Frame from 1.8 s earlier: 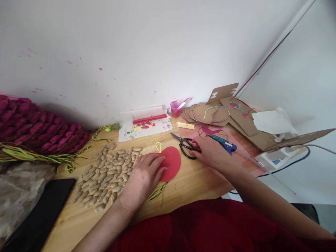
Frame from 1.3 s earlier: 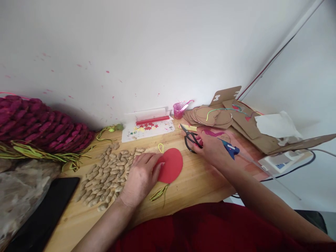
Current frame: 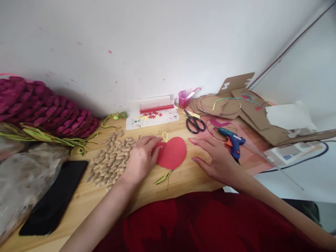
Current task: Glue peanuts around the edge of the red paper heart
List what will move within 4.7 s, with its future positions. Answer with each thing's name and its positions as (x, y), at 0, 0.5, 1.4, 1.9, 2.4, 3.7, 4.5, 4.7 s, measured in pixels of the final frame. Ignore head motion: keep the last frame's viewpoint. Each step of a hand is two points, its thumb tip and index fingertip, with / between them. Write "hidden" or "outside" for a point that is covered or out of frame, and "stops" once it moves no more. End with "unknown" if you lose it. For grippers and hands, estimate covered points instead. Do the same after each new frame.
blue hot glue gun: (233, 139) (233, 139) (238, 144) (219, 141) (207, 132) (194, 124) (186, 132) (186, 131)
left hand: (158, 145)/(163, 138) (163, 148)/(168, 144) (166, 151)/(172, 149) (148, 137)/(152, 134) (137, 136)/(138, 134) unknown
right hand: (195, 155)/(191, 150) (218, 193)/(211, 188) (241, 158)/(237, 155) (216, 167)/(219, 165) (210, 147)/(217, 155) (187, 131)/(187, 131) (179, 140)/(185, 144) (179, 139)/(184, 142)

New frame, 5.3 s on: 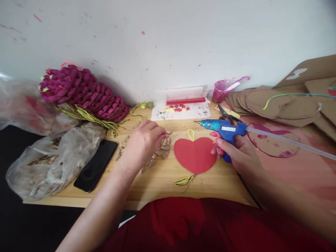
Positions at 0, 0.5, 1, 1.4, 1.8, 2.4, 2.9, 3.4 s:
peanut shell: (168, 133) (172, 130) (172, 130) (172, 130) (170, 126) (173, 129) (176, 132) (176, 132)
left hand: (167, 136)/(167, 138) (166, 129)/(168, 130) (163, 122)/(165, 122) (168, 129)/(174, 126) (164, 128)/(168, 124) (168, 127)/(171, 125) (165, 125)/(170, 124) (169, 130)/(182, 127)

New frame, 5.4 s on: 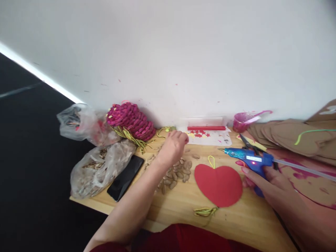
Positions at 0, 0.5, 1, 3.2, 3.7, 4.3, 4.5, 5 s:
left hand: (184, 140)/(186, 142) (78, 105)/(77, 120) (155, 137)/(158, 131) (175, 187)/(176, 188) (165, 187)/(165, 190) (173, 187)/(174, 186) (173, 187)/(173, 186) (174, 189)/(175, 191)

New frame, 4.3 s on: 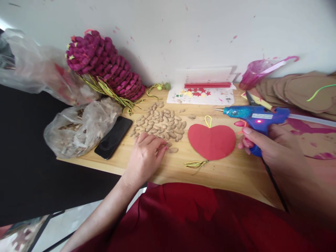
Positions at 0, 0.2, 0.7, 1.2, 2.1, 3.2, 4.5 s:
left hand: (165, 146)/(166, 144) (164, 145)/(165, 144) (166, 147)/(167, 148) (161, 147)/(164, 149) (163, 143)/(166, 143) (176, 139)/(178, 138) (177, 136)/(178, 139)

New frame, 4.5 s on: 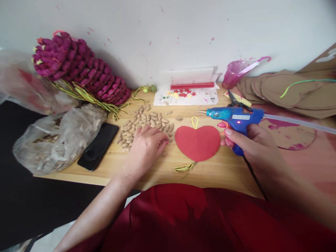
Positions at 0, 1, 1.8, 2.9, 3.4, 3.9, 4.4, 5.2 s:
blue hot glue gun: (238, 118) (237, 120) (257, 111) (249, 120) (248, 120) stops
left hand: (165, 140)/(166, 142) (165, 140)/(166, 142) (189, 110)/(182, 119) (188, 114)/(181, 121) (188, 114)/(183, 122) (189, 114)/(184, 121) stops
right hand: (223, 127)/(224, 133) (222, 129)/(223, 137) (244, 118)/(231, 132) (234, 127)/(239, 149) (233, 127)/(238, 151) (234, 127)/(241, 149) (234, 126)/(240, 146) (233, 126)/(240, 144)

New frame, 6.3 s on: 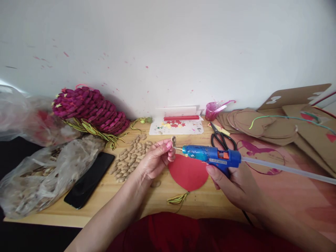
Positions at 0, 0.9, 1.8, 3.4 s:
blue hot glue gun: (216, 158) (215, 157) (215, 138) (210, 141)
peanut shell half: (174, 142) (173, 142) (194, 159) hidden
left hand: (173, 144)/(170, 149) (173, 145)/(169, 149) (188, 159)/(192, 160) (189, 157)/(189, 159)
right hand: (207, 164)/(203, 167) (207, 165)/(214, 178) (209, 140)/(204, 144) (205, 143)/(199, 141)

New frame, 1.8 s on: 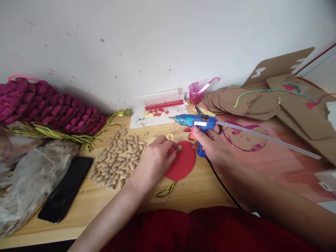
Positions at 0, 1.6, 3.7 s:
right hand: (191, 126)/(188, 131) (187, 130)/(182, 128) (187, 130)/(183, 126)

